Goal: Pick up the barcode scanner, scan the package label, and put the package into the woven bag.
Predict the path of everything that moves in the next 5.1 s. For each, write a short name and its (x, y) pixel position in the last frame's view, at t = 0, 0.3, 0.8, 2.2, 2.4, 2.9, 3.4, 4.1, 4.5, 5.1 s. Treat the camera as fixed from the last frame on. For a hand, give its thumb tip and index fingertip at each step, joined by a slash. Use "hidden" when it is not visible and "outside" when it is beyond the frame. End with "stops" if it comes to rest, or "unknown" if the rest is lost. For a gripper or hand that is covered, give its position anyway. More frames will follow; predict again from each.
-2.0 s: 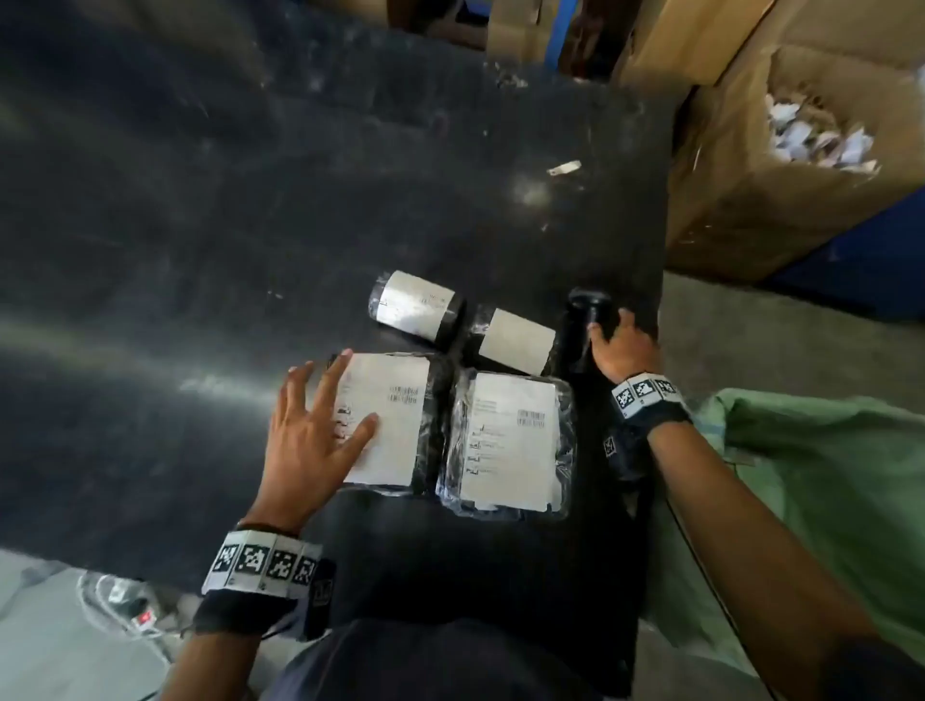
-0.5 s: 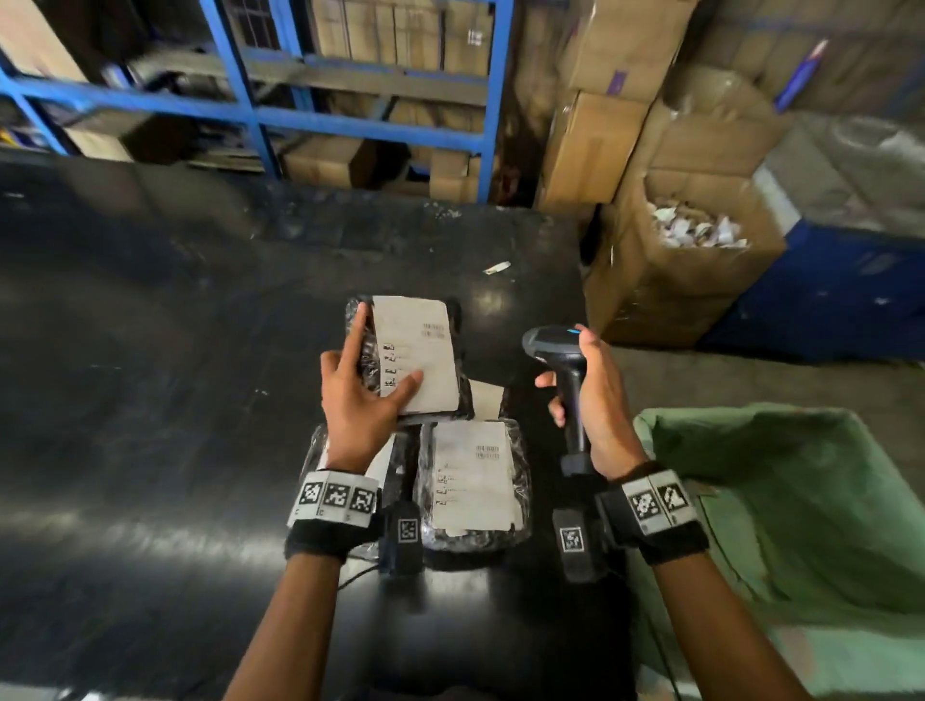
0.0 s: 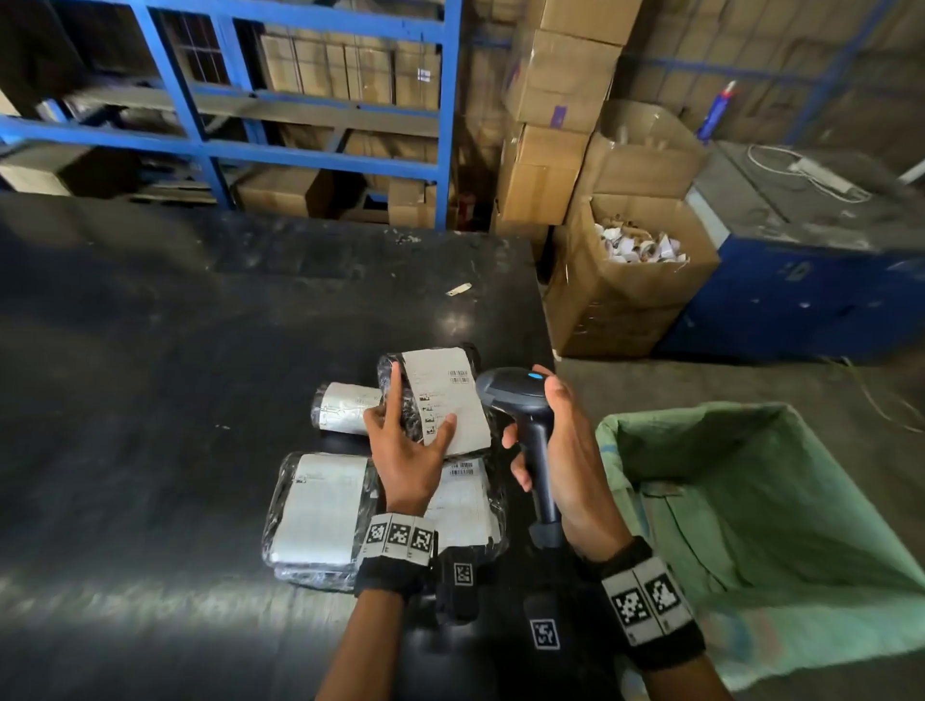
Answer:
black handheld barcode scanner: (530, 431) (528, 432) (537, 571) (536, 580) (536, 580) (536, 580) (536, 580) (536, 580) (534, 583) (550, 571)
flat black-wrapped package with white label: (438, 400) (427, 403) (416, 420) (715, 497) (675, 501) (612, 513) (635, 520) stops
flat black-wrapped package with white label: (462, 503) (462, 503) (462, 503) (462, 503) (462, 503) (462, 503) (462, 503) (462, 503) (450, 491) (473, 482)
left hand: (453, 417)/(393, 366) (445, 418)/(385, 367) (425, 437)/(367, 386) (664, 484)/(630, 445) (654, 495)/(623, 451) (638, 507)/(619, 456) (653, 511)/(634, 466) (447, 520)/(391, 460) (459, 523)/(400, 457) (484, 511)/(435, 436)
right hand: (547, 380)/(522, 366) (541, 380)/(523, 369) (546, 534)/(554, 527) (728, 486)/(713, 455) (683, 484)/(675, 463) (632, 520)/(628, 490) (646, 481)/(647, 492) (532, 544)/(565, 521) (540, 535)/(547, 529) (550, 522)/(546, 529)

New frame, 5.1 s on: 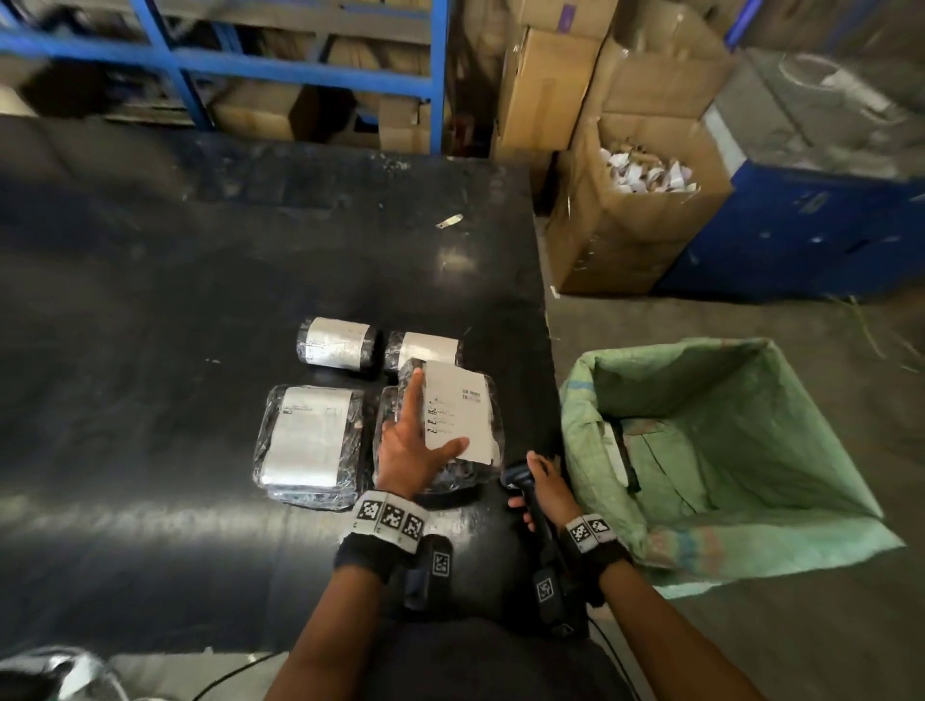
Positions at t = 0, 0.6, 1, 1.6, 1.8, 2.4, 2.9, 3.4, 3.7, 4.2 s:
black handheld barcode scanner: (528, 494) (574, 389) (579, 382) (501, 478) stops
flat black-wrapped package with white label: (452, 413) (455, 356) (467, 358) (411, 379) (431, 386) (567, 382) (714, 429) (659, 433) (658, 442) (665, 452)
left hand: (462, 440)/(414, 370) (460, 376)/(404, 327) (471, 379)/(417, 329) (414, 400)/(357, 352) (429, 402)/(374, 352) (556, 401)/(520, 340) (628, 430)/(601, 380) (602, 438)/(594, 388) (602, 437)/(593, 390) (553, 398)/(546, 380)
right hand: (527, 451)/(525, 457) (604, 331)/(575, 321) (605, 323)/(577, 311) (511, 438)/(520, 435) (521, 416)/(533, 401) (593, 390)/(606, 354) (724, 412)/(722, 387) (668, 426)/(670, 405) (666, 445)/(670, 416) (649, 382)/(644, 375)

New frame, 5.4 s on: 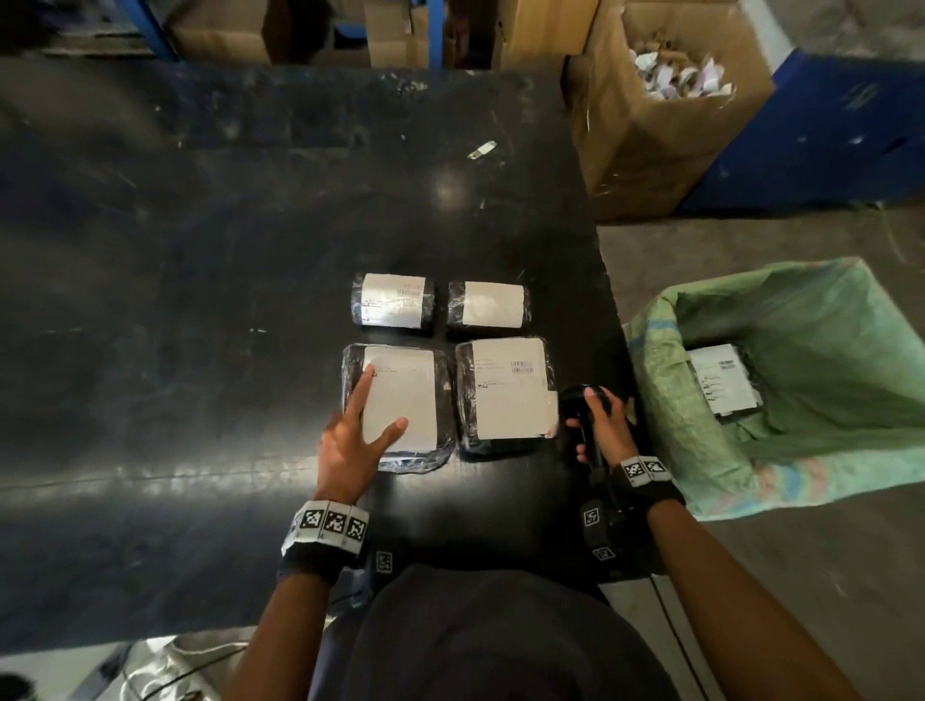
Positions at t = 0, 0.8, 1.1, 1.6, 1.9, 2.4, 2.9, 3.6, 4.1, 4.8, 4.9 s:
black handheld barcode scanner: (588, 426) (640, 371) (669, 370) (596, 399) (572, 418) (566, 421) (566, 421) (566, 421) (566, 421) (575, 418) (577, 416)
flat black-wrapped package with mostly blank label: (397, 399) (503, 358) (539, 360) (513, 384) (525, 392) (661, 363) (792, 345) (677, 377) (692, 396) stops
left hand: (404, 420)/(370, 367) (504, 378)/(463, 338) (540, 376)/(502, 340) (512, 400)/(468, 371) (514, 404)/(474, 370) (629, 372)/(599, 326) (735, 348)/(686, 307) (691, 369)/(667, 327) (692, 368)/(673, 326) (528, 419)/(469, 365) (530, 422)/(468, 366)
right hand: (587, 387)/(594, 386) (706, 333)/(635, 329) (751, 331)/(658, 342) (615, 366)/(613, 356) (598, 389)/(604, 377) (679, 367)/(677, 322) (807, 346)/(803, 311) (684, 379)/(679, 355) (694, 354)/(691, 343) (582, 404)/(600, 375) (581, 404)/(599, 374)

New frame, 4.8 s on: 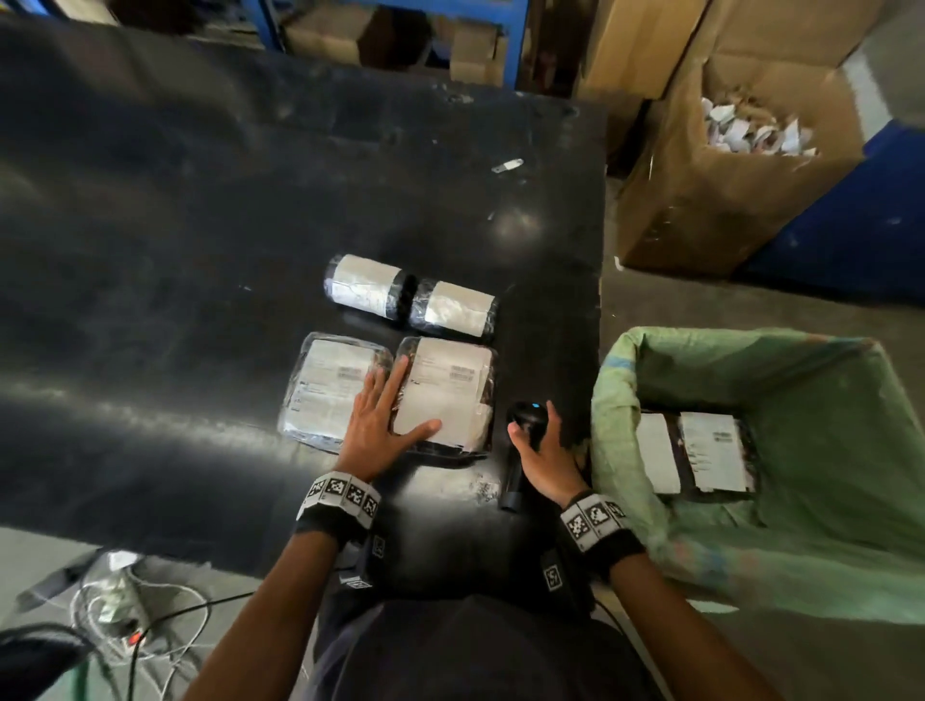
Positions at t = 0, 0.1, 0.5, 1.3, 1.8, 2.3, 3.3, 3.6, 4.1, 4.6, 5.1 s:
black handheld barcode scanner: (520, 445) (523, 443) (533, 448) (557, 403) (559, 409) (522, 441) (526, 433) stops
flat black-wrapped package with white and beige label: (447, 393) (445, 392) (451, 392) (467, 377) (460, 380) (407, 397) (694, 384) (777, 441) (739, 424) (724, 446) (731, 450)
left hand: (440, 422)/(402, 356) (442, 426)/(402, 357) (457, 426)/(414, 357) (454, 384)/(428, 344) (446, 386)/(419, 345) (386, 404)/(355, 365) (656, 391)/(644, 338) (688, 414)/(655, 362) (655, 426)/(641, 368) (657, 434)/(648, 379) (487, 371)/(476, 338)
right hand: (512, 425)/(548, 403) (512, 425)/(547, 402) (529, 415)/(550, 402) (582, 350)/(556, 348) (582, 361)/(563, 360) (527, 395)/(549, 405) (720, 400)/(739, 354) (798, 433)/(795, 401) (756, 432)/(756, 400) (736, 457)/(747, 421) (608, 371)/(608, 354)

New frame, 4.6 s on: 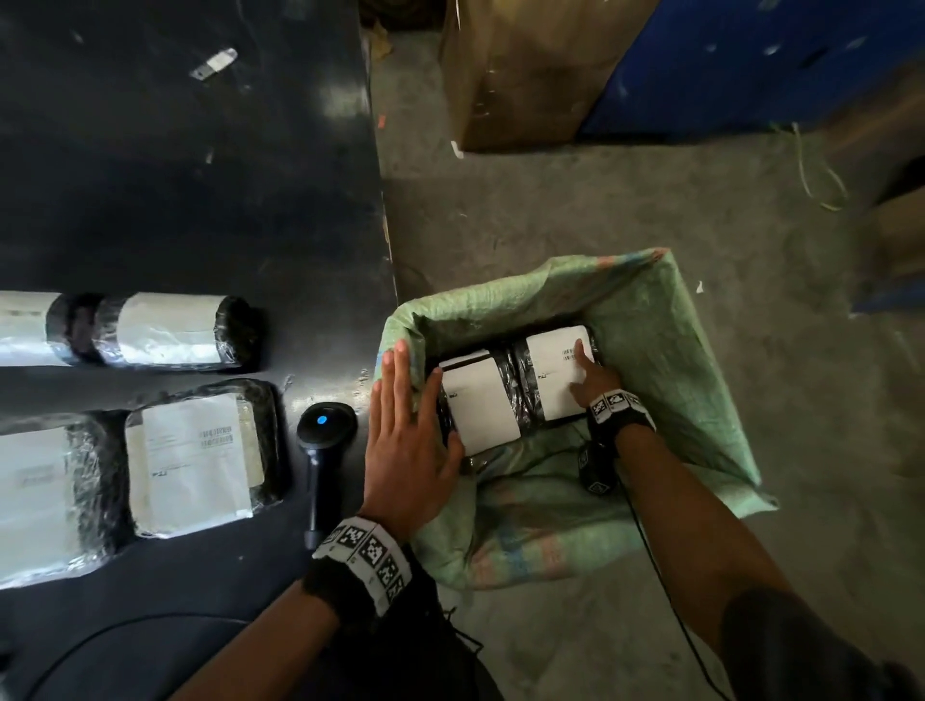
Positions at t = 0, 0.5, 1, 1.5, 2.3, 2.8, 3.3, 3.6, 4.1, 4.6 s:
black handheld barcode scanner: (324, 460) (324, 460) (324, 460) (318, 466) (318, 451) (156, 539) (228, 478) (336, 450) (337, 458) (337, 458)
flat plastic-wrapped package with white label: (43, 500) (43, 500) (43, 500) (34, 497) outside (15, 511) (32, 511) (27, 540) (99, 515) (300, 449)
left hand: (455, 434)/(436, 369) (197, 449)/(175, 400) (20, 547)/outside (18, 568)/outside outside outside (12, 545)/outside (5, 570)/outside (56, 544)/outside (260, 464)/(221, 402)
right hand: (570, 384)/(577, 340) (346, 416)/(353, 380) (297, 461)/(326, 414) (254, 464)/(319, 412) (282, 433)/(271, 410) outside (104, 514)/(88, 464) (286, 445)/(294, 427) (260, 474)/(267, 413) (341, 464)/(366, 392)

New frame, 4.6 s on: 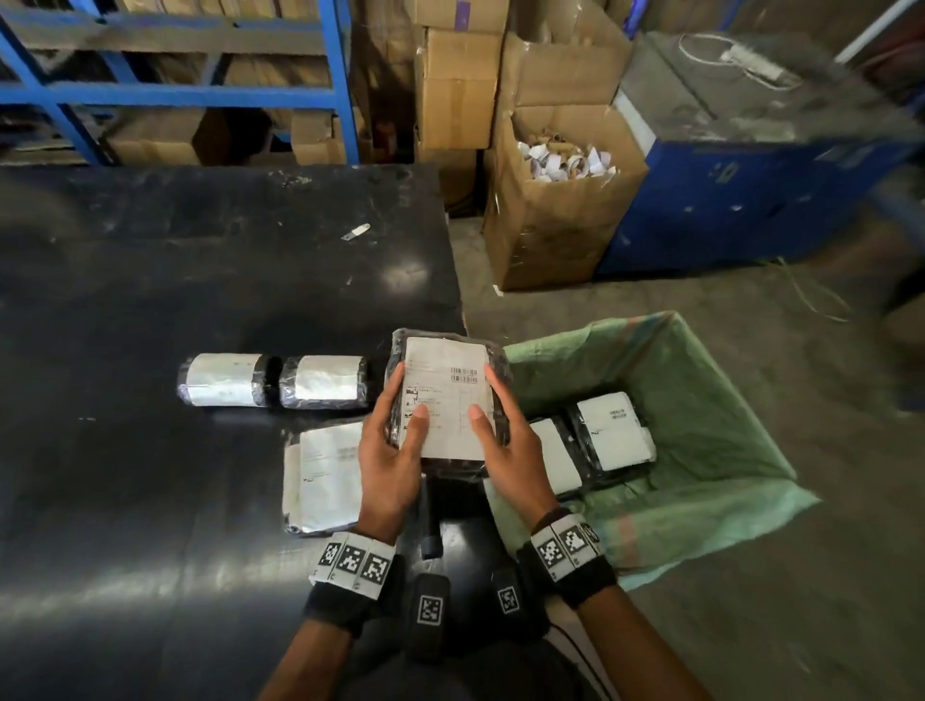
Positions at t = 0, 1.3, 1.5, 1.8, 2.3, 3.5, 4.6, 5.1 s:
black handheld barcode scanner: (429, 513) (429, 513) (429, 513) (429, 513) (433, 488) (442, 438) (417, 498) (417, 498)
flat plastic-wrapped package with white label: (447, 400) (536, 436) (543, 439) stops
flat black-wrapped package with white and beige label: (328, 476) (328, 476) (328, 476) (328, 476) (328, 476) (355, 440) (295, 461) (423, 408)
left hand: (421, 411)/(402, 371) (522, 431)/(505, 386) (507, 429)/(493, 387) (369, 449)/(347, 416) (335, 497)/(289, 453) (348, 459)/(304, 425) (283, 479)/(230, 444) (404, 425)/(365, 374)
right hand: (473, 409)/(485, 367) (565, 434)/(555, 403) (555, 391)/(554, 386) (462, 414)/(463, 395) (406, 454)/(429, 430) (435, 383)/(421, 378) (413, 437)/(427, 423) (452, 419)/(463, 370)

